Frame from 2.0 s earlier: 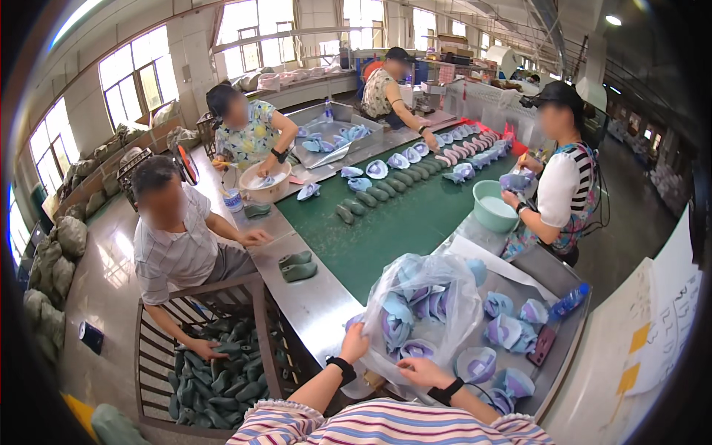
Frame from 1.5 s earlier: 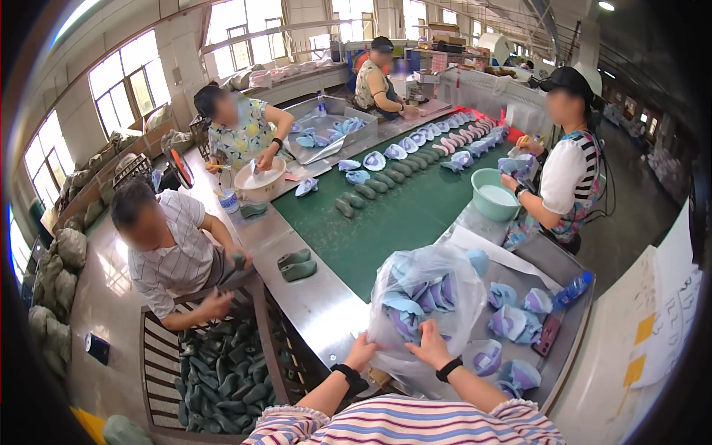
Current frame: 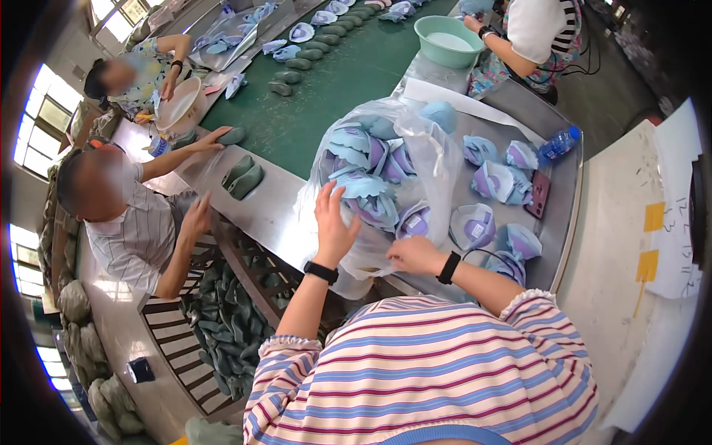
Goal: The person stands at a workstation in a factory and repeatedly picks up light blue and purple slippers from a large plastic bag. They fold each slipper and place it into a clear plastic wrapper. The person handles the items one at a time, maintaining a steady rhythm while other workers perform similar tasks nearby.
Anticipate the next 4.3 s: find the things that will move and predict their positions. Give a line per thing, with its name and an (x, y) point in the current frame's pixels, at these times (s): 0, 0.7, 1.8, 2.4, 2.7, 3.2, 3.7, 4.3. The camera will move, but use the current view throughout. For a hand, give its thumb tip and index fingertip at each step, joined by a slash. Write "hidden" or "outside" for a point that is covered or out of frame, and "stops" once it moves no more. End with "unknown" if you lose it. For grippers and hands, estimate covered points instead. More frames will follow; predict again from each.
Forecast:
stack of blue and purple slippers: hidden (398, 208) (362, 187) (362, 182) (362, 183) (392, 183) (330, 184) (311, 201)
bunch of blue and purple slippers: hidden (419, 176) (432, 168) (438, 192) (434, 196) (429, 227) (465, 228) (433, 241)
left hand: (349, 214)/(340, 190) (372, 237)/(362, 202) (363, 197)/(347, 176) (346, 188)/(352, 170) (343, 184)/(351, 174) (361, 179)/(372, 172) (316, 173)/(324, 168) (317, 159)/(327, 166)
right hand: (394, 259)/(389, 248) (426, 211)/(432, 169) (463, 172)/(477, 149) (461, 171)/(462, 150) (474, 163)/(464, 156) (412, 189)/(422, 159) (468, 210)/(460, 186) (457, 215)/(438, 205)

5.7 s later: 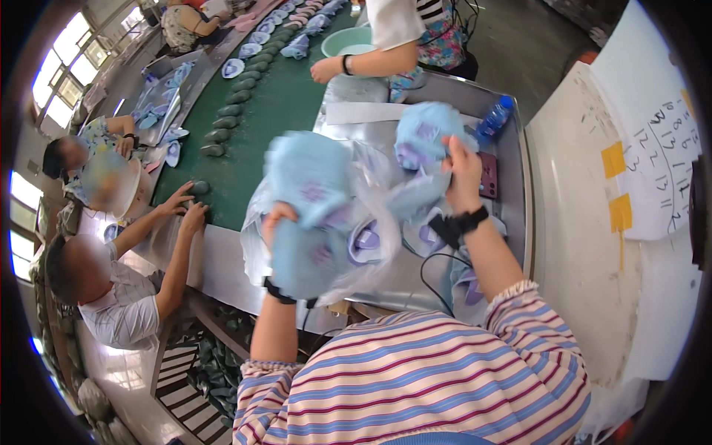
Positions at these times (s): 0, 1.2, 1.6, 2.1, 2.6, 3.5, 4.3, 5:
stack of blue and purple slippers: (308, 211) (351, 232) (222, 194) (161, 179) (174, 151) stops
bunch of blue and purple slippers: (428, 150) (472, 125) stops
stack of blue and purple slippers: hidden hidden hidden hidden (283, 218) (277, 231) (301, 228) (318, 228)
bunch of blue and purple slippers: hidden hidden hidden hidden (335, 225) (375, 232) (340, 229) (363, 257)
left hand: (303, 220)/(298, 222) (267, 209)/(290, 200) (200, 209)/(190, 209) (151, 184)/(141, 192) (302, 252)/(294, 217) (257, 229)/(261, 214) (298, 236)/(304, 220) (317, 234)/(313, 228)
right hand: (451, 140)/(439, 143) (359, 227)/(345, 208) (347, 214)/(342, 206) (357, 242)/(354, 239) (320, 211)/(315, 201) (376, 214)/(358, 206) (355, 218)/(344, 205) (360, 256)/(348, 230)

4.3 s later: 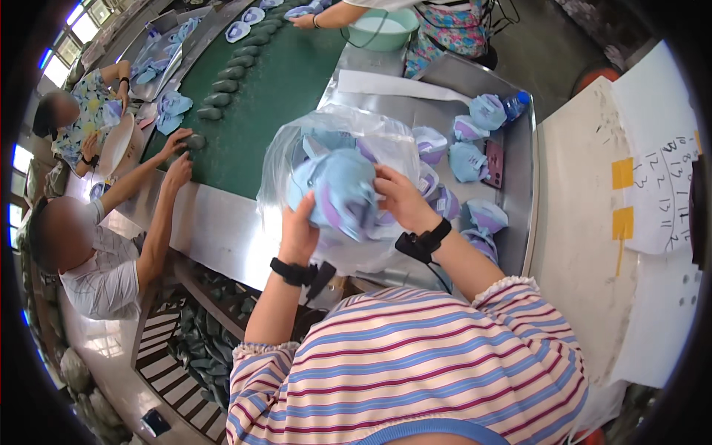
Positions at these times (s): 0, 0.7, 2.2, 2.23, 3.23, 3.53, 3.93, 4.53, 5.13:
stack of blue and purple slippers: (315, 187) (341, 186) (233, 183) (231, 179) (348, 176) (335, 171) (332, 161) (324, 132) (388, 166)
bunch of blue and purple slippers: (349, 195) (374, 225) (435, 131) stops
blue and purple slipper: hidden hidden hidden hidden hidden (362, 170) (374, 181) (397, 129) (402, 207)
left hand: (313, 194)/(318, 180) (340, 192)/(334, 185) (218, 171)/(220, 167) (212, 169)/(214, 165) (302, 205)/(305, 198) (325, 192)/(320, 182) (329, 195)/(326, 192) (315, 158)/(320, 143) (372, 191)/(375, 168)
right hand: (377, 181)/(364, 167) (385, 219)/(375, 190) (375, 186)/(370, 169) (355, 193)/(350, 172) (377, 183)/(376, 159) (360, 182)/(355, 163) (393, 169)/(373, 164) (396, 165)/(422, 119) (417, 178)/(401, 157)

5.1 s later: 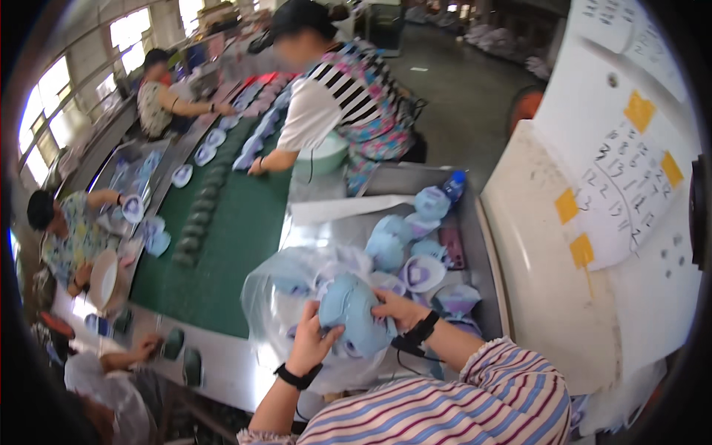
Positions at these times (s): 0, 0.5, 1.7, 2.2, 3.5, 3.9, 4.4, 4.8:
large clear plastic bag: (311, 315) (311, 315) (311, 315) (332, 317) (338, 315) stops
stack of blue and purple slippers: (345, 306) (237, 299) (152, 258) stops
blue and purple slipper: (373, 328) (397, 249) stops
stack of blue and purple slippers: hidden hidden hidden hidden (311, 329) (325, 334) (271, 358) (282, 355)
left hand: (338, 328)/(335, 308) (242, 317)/(223, 302) (315, 330)/(310, 311) (294, 278)/(276, 267) (298, 328)/(287, 310) (316, 329)/(294, 305) (252, 358)/(244, 348) (258, 365)/(253, 355)
right hand: (373, 309)/(358, 289) (409, 265)/(415, 254) (324, 308)/(318, 292) (329, 319)/(322, 308) (361, 300)/(345, 295) (333, 307)/(328, 296) (320, 349)/(312, 343) (320, 351)/(314, 345)

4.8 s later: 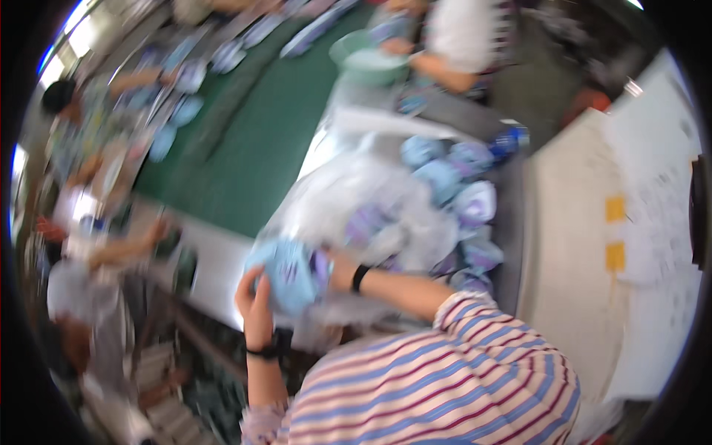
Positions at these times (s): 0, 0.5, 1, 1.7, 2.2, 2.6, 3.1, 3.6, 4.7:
stack of blue and purple slippers: (289, 275) (296, 268) (287, 257) (274, 256) (285, 269) (298, 264) (360, 232) (350, 200) (315, 218)
bunch of blue and purple slippers: hidden hidden hidden hidden (365, 230) (404, 201) (395, 235) (469, 180) (443, 205)
left hand: (260, 285)/(256, 272) (281, 264)/(283, 255) (294, 263)/(291, 256) (257, 271)/(256, 290) (270, 277)/(265, 295) (285, 275)/(285, 275) (325, 251)/(325, 237) (312, 213)/(317, 202) (275, 191)/(297, 197)
right hand: (325, 273)/(320, 265) (376, 223)/(369, 219) (369, 230)/(363, 228) (340, 243)/(333, 220) (371, 238)/(365, 218) (434, 204)/(420, 188) (407, 259)/(390, 229) (464, 202)/(455, 174) (475, 218)/(441, 193)

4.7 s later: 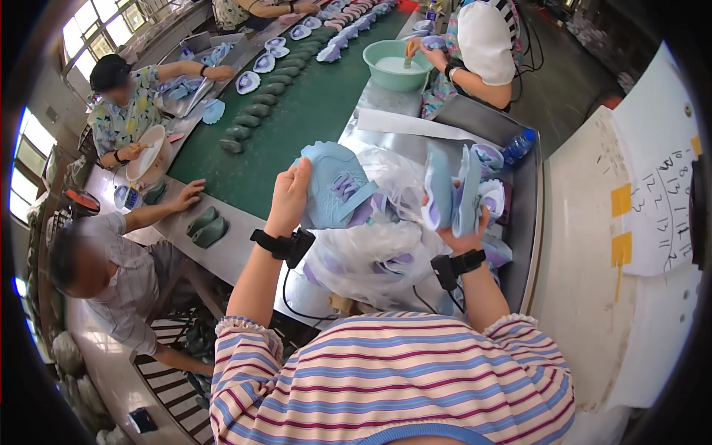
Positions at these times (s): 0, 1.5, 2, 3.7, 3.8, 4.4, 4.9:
stack of blue and purple slippers: (337, 187) (315, 140) (379, 160) (261, 166) (249, 161) (183, 141) (183, 141)
bunch of blue and purple slippers: (454, 191) (646, 69) hidden hidden hidden hidden hidden
left hand: (305, 158)/(324, 168) (277, 125)/(283, 111) (327, 144)/(330, 137) (241, 164)/(244, 159) (231, 157)/(232, 154) (279, 163)/(280, 158) (323, 278)/(330, 263)
right hand: (482, 206)/(453, 181) (671, 139)/(660, 87) (438, 153)/(410, 148) (373, 213)/(373, 180) (376, 218)/(374, 188) (369, 244)/(363, 238) (386, 295)/(369, 274)

